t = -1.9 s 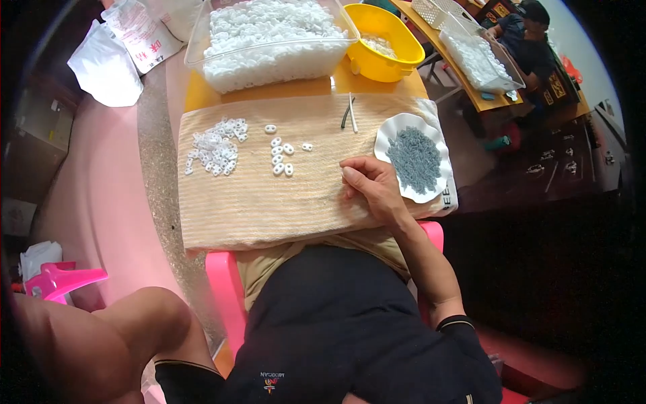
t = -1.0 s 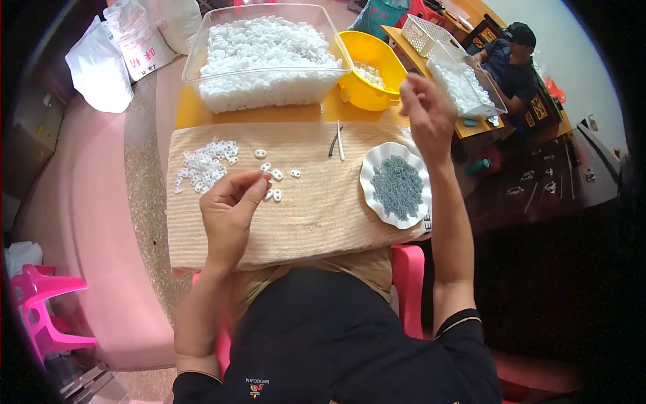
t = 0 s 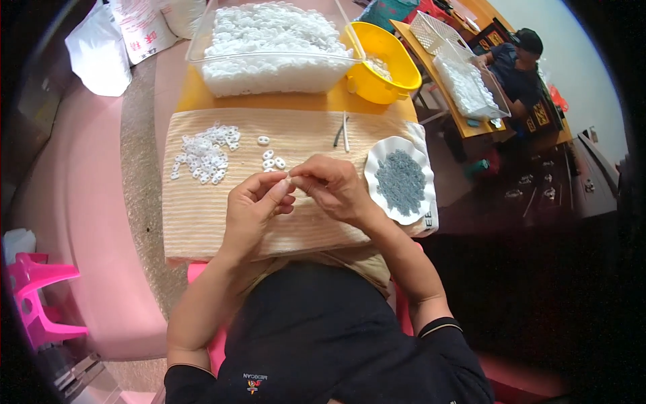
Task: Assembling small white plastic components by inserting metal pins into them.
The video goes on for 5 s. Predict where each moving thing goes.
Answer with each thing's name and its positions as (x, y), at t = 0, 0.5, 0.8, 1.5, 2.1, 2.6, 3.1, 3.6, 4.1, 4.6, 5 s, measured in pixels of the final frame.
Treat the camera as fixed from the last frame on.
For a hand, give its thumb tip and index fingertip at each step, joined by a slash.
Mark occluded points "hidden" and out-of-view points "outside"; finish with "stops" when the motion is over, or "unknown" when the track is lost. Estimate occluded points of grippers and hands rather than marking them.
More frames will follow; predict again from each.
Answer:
small white two-hole plastic insert: (289, 178) (313, 195) (318, 203) (328, 217) (327, 215) (329, 216) (331, 217) (332, 214) (328, 215) stops
left hand: (284, 185)/(287, 177) (298, 197)/(301, 196) (303, 202)/(306, 203) (314, 212)/(313, 210) (312, 212)/(312, 210) unknown
right hand: (300, 180)/(297, 173) (307, 208)/(305, 197) (313, 211)/(315, 206) (384, 189)/(385, 184) (386, 185)/(388, 184) (401, 177)/(400, 175) (382, 190)/(380, 191) (330, 213)/(329, 215) (328, 218)/(325, 217) (330, 214)/(325, 212) (329, 213)/(325, 211)

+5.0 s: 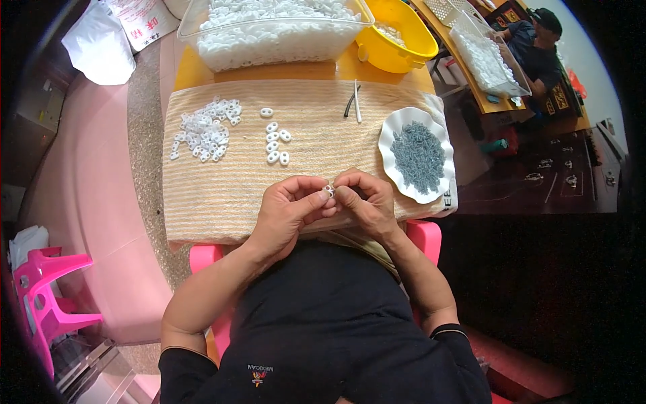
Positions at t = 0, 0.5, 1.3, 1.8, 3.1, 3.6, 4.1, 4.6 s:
small white two-hole plastic insert: (330, 190) (329, 190) (327, 190) (328, 188) (328, 191) (320, 185) (272, 155) (273, 153)
right hand: (339, 190)/(335, 188) (339, 189)/(334, 188) (333, 191)/(331, 192) (335, 186)/(329, 190) (335, 190)/(330, 193) (346, 175)/(336, 178) (301, 167)/(300, 153) (301, 168)/(298, 158)

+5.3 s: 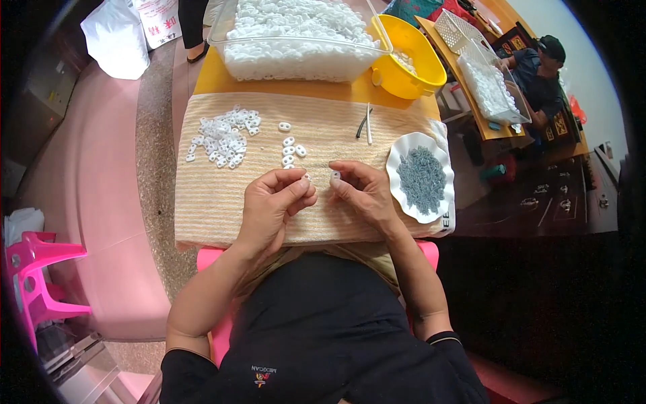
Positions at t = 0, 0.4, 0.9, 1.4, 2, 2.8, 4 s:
small white two-hole plastic insert: (308, 178) (309, 181) (313, 182) (314, 181) (316, 184) (322, 189) hidden
white oval two-hole plastic shell: (335, 176) (331, 179) (322, 190) (324, 196) (331, 188) (334, 186) (330, 191)
left hand: (303, 181)/(303, 174) (305, 184)/(305, 176) (308, 185)/(308, 177) (307, 185)/(308, 177) (311, 186)/(312, 180) (317, 191)/(317, 184) unknown
right hand: (334, 182)/(331, 168) (336, 181)/(331, 172) (328, 190)/(323, 188) (326, 203)/(318, 189) (332, 197)/(326, 182) (335, 194)/(330, 179) (332, 201)/(326, 182)

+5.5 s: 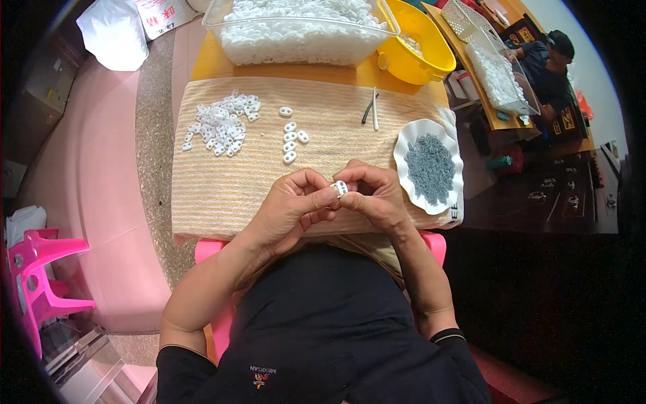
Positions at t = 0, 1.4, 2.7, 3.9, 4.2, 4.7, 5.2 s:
white oval two-hole plastic shell: (341, 189) (442, 49) hidden hidden hidden hidden hidden
white oval two-hole plastic shell: (303, 136) (303, 136) (303, 138) (328, 175) (330, 175) (330, 176) (320, 152)
left hand: (332, 190)/(328, 192) (341, 199)/(343, 196) (347, 206)/(345, 203) (321, 178)/(327, 178) (322, 179)/(329, 179) (323, 179)/(330, 179) (328, 183)/(325, 181)
right hand: (339, 200)/(335, 181) (448, 63)/(447, 57) (310, 142)/(312, 135) (334, 182)/(328, 171) (335, 184)/(333, 173) (335, 183)/(334, 174) (332, 152)/(330, 143)

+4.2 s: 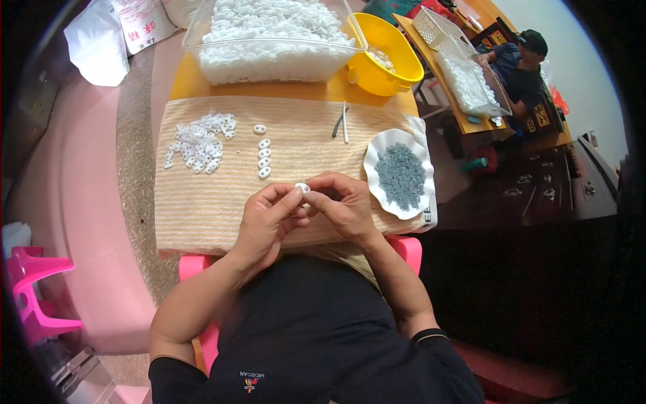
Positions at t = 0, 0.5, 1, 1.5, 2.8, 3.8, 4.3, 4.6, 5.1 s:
white oval two-hole plastic shell: (302, 188) (302, 189) (293, 167) hidden (291, 165) stops
bunch of small white plastic inserts: hidden hidden hidden hidden (240, 115) (312, 149) (318, 150) stops
small white two-hole plastic insert: hidden hidden hidden hidden hidden (319, 156) (305, 192) (304, 197) (309, 201)
left hand: (295, 192)/(302, 192) (296, 191)/(303, 192) (301, 196)/(298, 194) (306, 200)/(304, 197) (314, 203)/(311, 201) (306, 198)/(306, 195) (300, 196)/(303, 194) (298, 197)/(301, 195) (302, 202)/(304, 197)
right hand: (308, 196)/(305, 186) (308, 195)/(306, 186) (304, 166)/(302, 157) (259, 140)/(259, 127) (247, 119)/(243, 113) (323, 157)/(324, 148) (313, 198)/(311, 190) (313, 205)/(314, 196) (316, 209)/(319, 201)

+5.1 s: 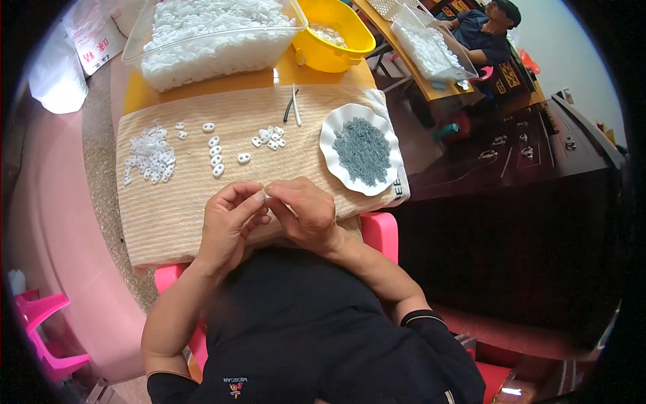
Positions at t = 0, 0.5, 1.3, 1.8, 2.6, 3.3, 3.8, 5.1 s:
right hand: (274, 199)/(274, 191) (342, 195)/(346, 184) (353, 192)/(355, 185) (352, 193)/(352, 190) (291, 191)/(288, 190) (299, 180)/(294, 178) (280, 193)/(277, 190) (278, 195)/(275, 197)

